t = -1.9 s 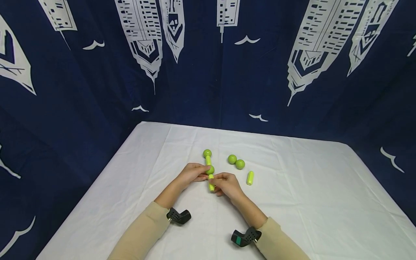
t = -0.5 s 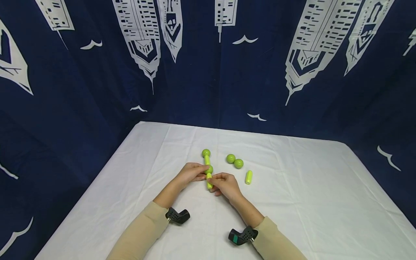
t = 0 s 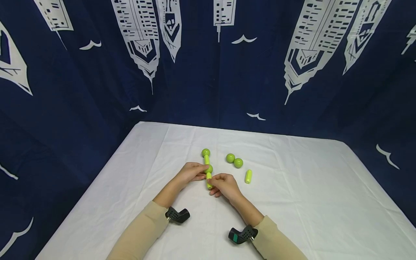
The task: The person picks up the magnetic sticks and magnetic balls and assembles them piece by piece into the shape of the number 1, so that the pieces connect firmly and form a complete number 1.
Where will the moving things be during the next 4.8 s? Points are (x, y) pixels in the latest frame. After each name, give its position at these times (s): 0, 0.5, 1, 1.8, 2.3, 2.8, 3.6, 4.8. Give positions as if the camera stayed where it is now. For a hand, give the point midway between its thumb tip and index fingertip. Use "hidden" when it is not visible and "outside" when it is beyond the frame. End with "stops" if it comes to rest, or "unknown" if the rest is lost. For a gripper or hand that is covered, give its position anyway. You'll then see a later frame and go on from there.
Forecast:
left hand: (213, 168) (213, 167) (212, 168) (215, 179) (216, 177) (215, 176) (212, 177) (212, 177)
right hand: (213, 181) (213, 180) (214, 179) (214, 177) (215, 178) (215, 177) (231, 153) (236, 149)

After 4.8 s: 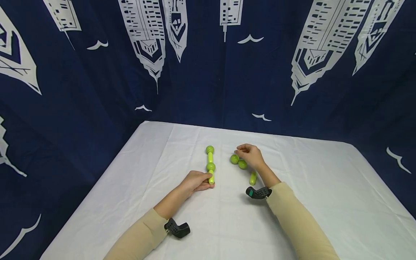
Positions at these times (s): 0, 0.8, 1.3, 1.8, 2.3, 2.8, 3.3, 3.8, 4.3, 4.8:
green magnetic ball: (235, 159) (235, 157) (234, 156) (232, 155) (230, 157) (227, 163) (223, 172) (218, 181) (214, 187) (212, 189)
right hand: (241, 150) (238, 157) (238, 155) (235, 153) (232, 156) (229, 162) (225, 171) (220, 182) (216, 187) (214, 189)

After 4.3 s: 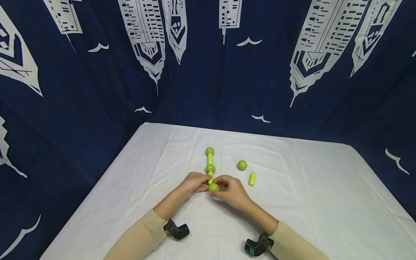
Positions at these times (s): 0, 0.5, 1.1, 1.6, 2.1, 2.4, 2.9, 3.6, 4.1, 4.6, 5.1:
left hand: (216, 178) (216, 178) (216, 178) (216, 179) (215, 184) (218, 188) (219, 185) (217, 180) stops
right hand: (216, 188) (213, 190) (214, 189) (214, 189) (215, 188) (216, 187) (222, 184) (254, 173) (261, 176) (258, 177) (262, 179)

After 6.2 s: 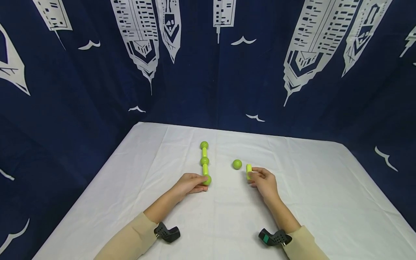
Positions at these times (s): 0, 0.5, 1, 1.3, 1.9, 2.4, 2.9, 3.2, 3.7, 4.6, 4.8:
lime magnetic stick: (249, 172) (241, 175) (231, 180) (225, 184) (208, 191) stops
right hand: (255, 171) (246, 174) (237, 179) (230, 184) (214, 192) stops

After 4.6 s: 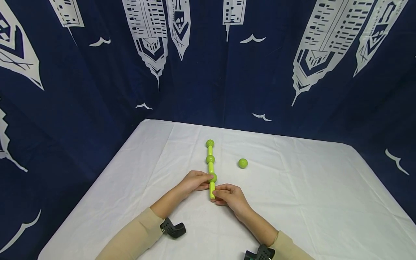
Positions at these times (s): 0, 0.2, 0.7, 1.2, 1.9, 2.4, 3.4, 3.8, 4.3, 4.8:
left hand: (217, 177) (217, 177) (217, 178) (215, 181) (220, 190) (219, 185) stops
right hand: (218, 191) (218, 191) (216, 193) (217, 192) (217, 193) (218, 193) (237, 174) (247, 163) (255, 156) (254, 156)

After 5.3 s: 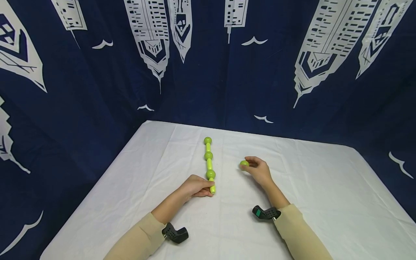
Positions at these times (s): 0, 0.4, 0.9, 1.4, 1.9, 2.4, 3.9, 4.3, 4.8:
green magnetic ball: (244, 165) (245, 165) (245, 165) (242, 165) (239, 166) (234, 169) (223, 184) (221, 189) (218, 196)
right hand: (248, 162) (248, 163) (248, 164) (246, 164) (242, 165) (237, 168) (226, 183) (223, 188) (220, 196)

